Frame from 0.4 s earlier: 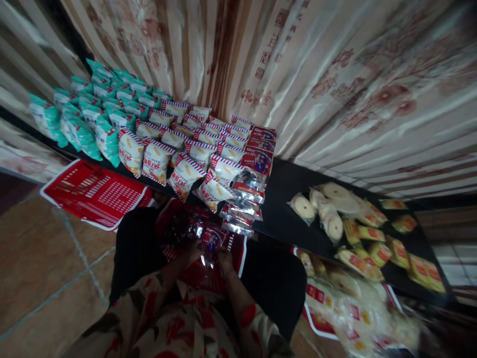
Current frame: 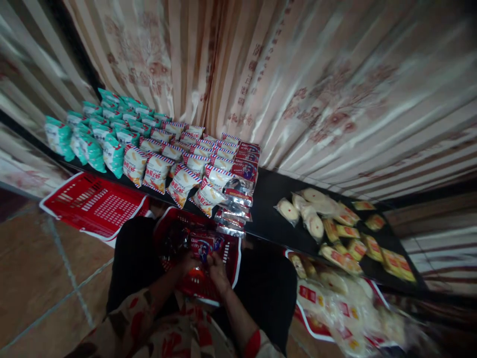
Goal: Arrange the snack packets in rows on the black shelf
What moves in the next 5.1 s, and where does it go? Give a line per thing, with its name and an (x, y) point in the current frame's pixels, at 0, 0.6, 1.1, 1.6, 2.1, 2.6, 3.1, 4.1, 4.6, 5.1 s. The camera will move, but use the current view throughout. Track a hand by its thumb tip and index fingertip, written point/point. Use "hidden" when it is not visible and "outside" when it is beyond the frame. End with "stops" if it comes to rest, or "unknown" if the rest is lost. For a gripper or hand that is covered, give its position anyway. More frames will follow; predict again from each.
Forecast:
red and silver foil snack packet: (204, 247) (228, 254) (263, 252) (269, 222) (252, 189) (262, 185) (246, 182) (245, 191) stops
left hand: (207, 261)/(206, 257) (218, 269)/(216, 262) (225, 282)/(229, 257) (226, 266)/(238, 252) (236, 237)/(247, 223) (227, 221)/(231, 217) (231, 210)/(232, 212) (228, 208)/(226, 208) (228, 207)/(226, 208) (230, 216)/(230, 219)
right hand: (207, 254)/(206, 255) (225, 274)/(223, 264) (263, 264)/(264, 251) (270, 231)/(271, 223) (253, 196)/(257, 192) (264, 191)/(265, 188) (250, 185)/(250, 184) (249, 192)/(252, 194) stops

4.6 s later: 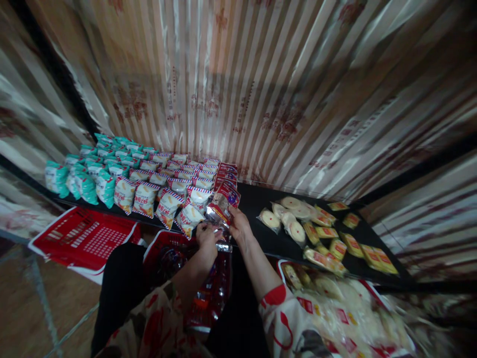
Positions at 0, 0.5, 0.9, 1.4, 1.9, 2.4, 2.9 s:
red and silver foil snack packet: (223, 204) (224, 204) (231, 192) (224, 196) (225, 200) (222, 198) (219, 201)
left hand: (212, 222)/(210, 223) (214, 231)/(213, 233) (213, 231)/(211, 237) (214, 235)/(213, 239) (217, 236)/(224, 229) (219, 237)/(225, 229) (187, 237)/(193, 228)
right hand: (227, 204)/(230, 207) (227, 206)/(230, 207) (236, 196)/(236, 196) (227, 204)/(237, 188) (227, 209)/(230, 200) (221, 206)/(221, 198) (209, 233)/(202, 226)

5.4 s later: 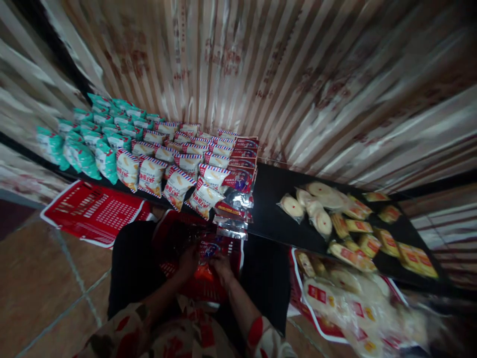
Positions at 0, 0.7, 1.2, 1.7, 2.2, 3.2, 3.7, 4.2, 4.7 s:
red and silver foil snack packet: (209, 251) (225, 246) (260, 179) (248, 159) (245, 154) stops
red and silver foil snack packet: hidden hidden hidden hidden hidden (207, 243) (210, 245) (207, 254) (215, 279)
left hand: (196, 254)/(200, 248) (213, 249)/(214, 241) (252, 225)/(262, 207) (255, 201)/(256, 183) (251, 196)/(248, 180) (198, 247)/(202, 237) (199, 238)/(203, 236) (196, 244)/(202, 245) (203, 261)/(213, 247)

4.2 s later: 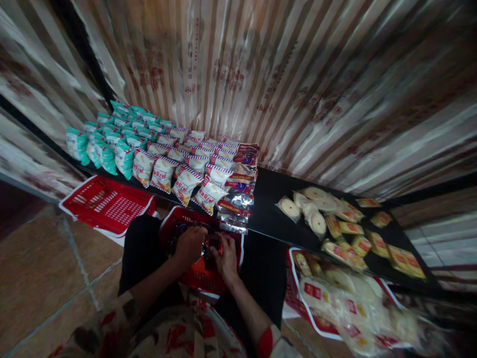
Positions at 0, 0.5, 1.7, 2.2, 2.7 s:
red and silver foil snack packet: (211, 246) (219, 247) (263, 178) (254, 151) (249, 147)
left hand: (202, 235)/(206, 237) (211, 240)/(220, 230) unknown
right hand: (215, 247)/(218, 234) (222, 268)/(220, 258) (277, 173)/(275, 172) (264, 149)/(264, 145) unknown

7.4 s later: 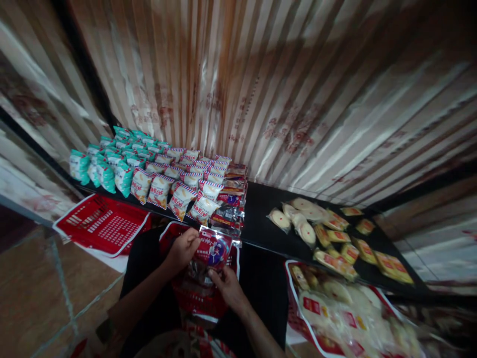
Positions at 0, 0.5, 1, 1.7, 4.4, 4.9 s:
red and silver foil snack packet: (211, 256) (245, 226) (249, 172) (239, 168) (237, 172) (237, 172)
left hand: (200, 239)/(198, 243) (229, 226)/(234, 214) (254, 201)/(254, 184) (248, 182)/(246, 173) unknown
right hand: (210, 270)/(207, 271) (248, 232)/(245, 225) (252, 173)/(252, 172) (244, 166)/(247, 162) unknown

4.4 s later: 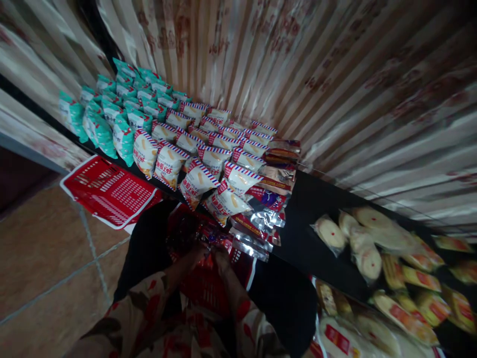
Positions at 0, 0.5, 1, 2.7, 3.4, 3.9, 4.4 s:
red and silver foil snack packet: hidden hidden (212, 269) (295, 157) (289, 155) (281, 155) (281, 156)

